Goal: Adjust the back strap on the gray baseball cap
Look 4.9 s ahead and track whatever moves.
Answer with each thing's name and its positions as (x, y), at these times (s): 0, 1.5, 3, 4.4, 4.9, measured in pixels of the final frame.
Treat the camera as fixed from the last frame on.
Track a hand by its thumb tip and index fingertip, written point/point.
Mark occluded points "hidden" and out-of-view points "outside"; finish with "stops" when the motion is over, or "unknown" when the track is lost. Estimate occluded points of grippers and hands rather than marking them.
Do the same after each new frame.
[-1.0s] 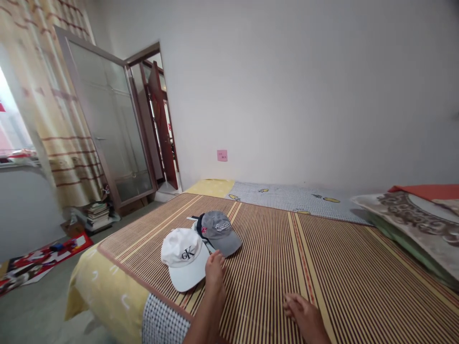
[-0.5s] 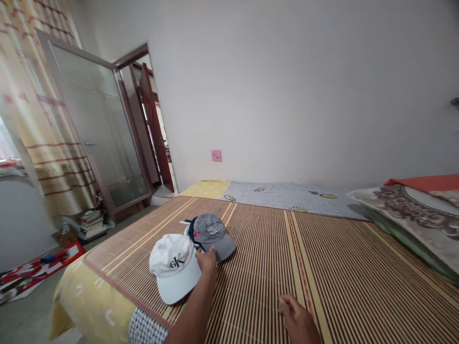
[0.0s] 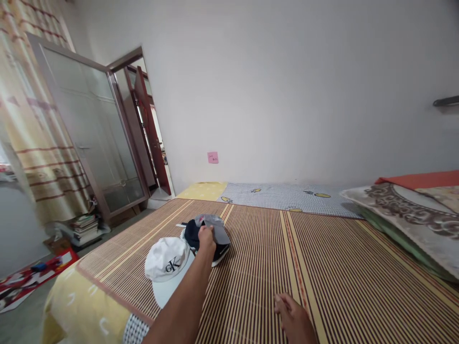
gray baseball cap: hidden (282, 305) (272, 302) (278, 305) (279, 304)

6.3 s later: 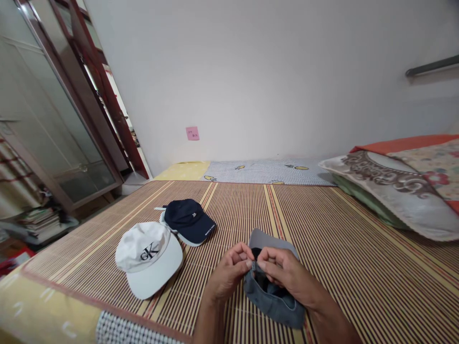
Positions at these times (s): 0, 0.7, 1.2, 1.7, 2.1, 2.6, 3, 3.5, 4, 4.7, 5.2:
gray baseball cap: (273, 283) (275, 285) (278, 285) (276, 286) (278, 287) (278, 287) (272, 280) (272, 279) (279, 285) (287, 283) (286, 285)
left hand: (253, 261)/(251, 260) (252, 255)/(253, 261) (253, 260)/(248, 263) (257, 265)/(252, 265) (260, 266)/(254, 266) (261, 262)/(258, 265) (248, 256)/(247, 263) (251, 262)/(245, 267) (263, 263)/(257, 269) (272, 268)/(269, 256) (275, 266)/(272, 266)
right hand: (255, 261)/(262, 271) (262, 246)/(254, 246) (272, 282)/(264, 271) (265, 270)/(265, 270) (265, 277)/(261, 269) (267, 272)/(265, 267) (283, 286)/(285, 286) (294, 272)/(299, 284) (268, 273)/(261, 268) (275, 259)/(276, 263) (273, 256)/(274, 257)

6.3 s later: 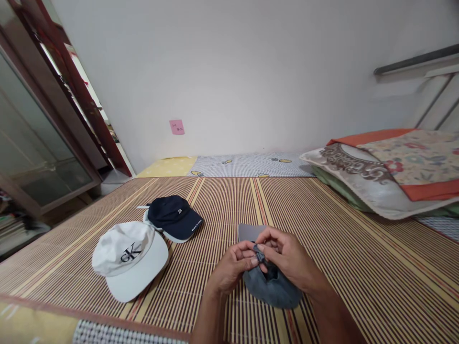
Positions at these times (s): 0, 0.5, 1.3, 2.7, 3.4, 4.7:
left hand: (260, 259)/(260, 255) (257, 255)/(258, 257) (260, 252)/(261, 260) (259, 253)/(259, 260) (252, 251)/(253, 246) (254, 253)/(247, 253)
right hand: (259, 245)/(258, 247) (262, 253)/(262, 256) (261, 253)/(258, 255) (265, 264)/(259, 263) (260, 254)/(256, 257) (269, 245)/(265, 247)

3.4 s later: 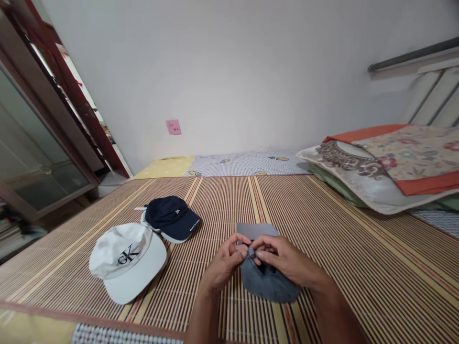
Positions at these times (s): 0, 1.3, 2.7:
left hand: (249, 249)/(250, 245) (251, 252)/(243, 251) (242, 256)/(244, 260)
right hand: (257, 252)/(252, 256) (265, 243)/(261, 245) (272, 263)/(270, 263)

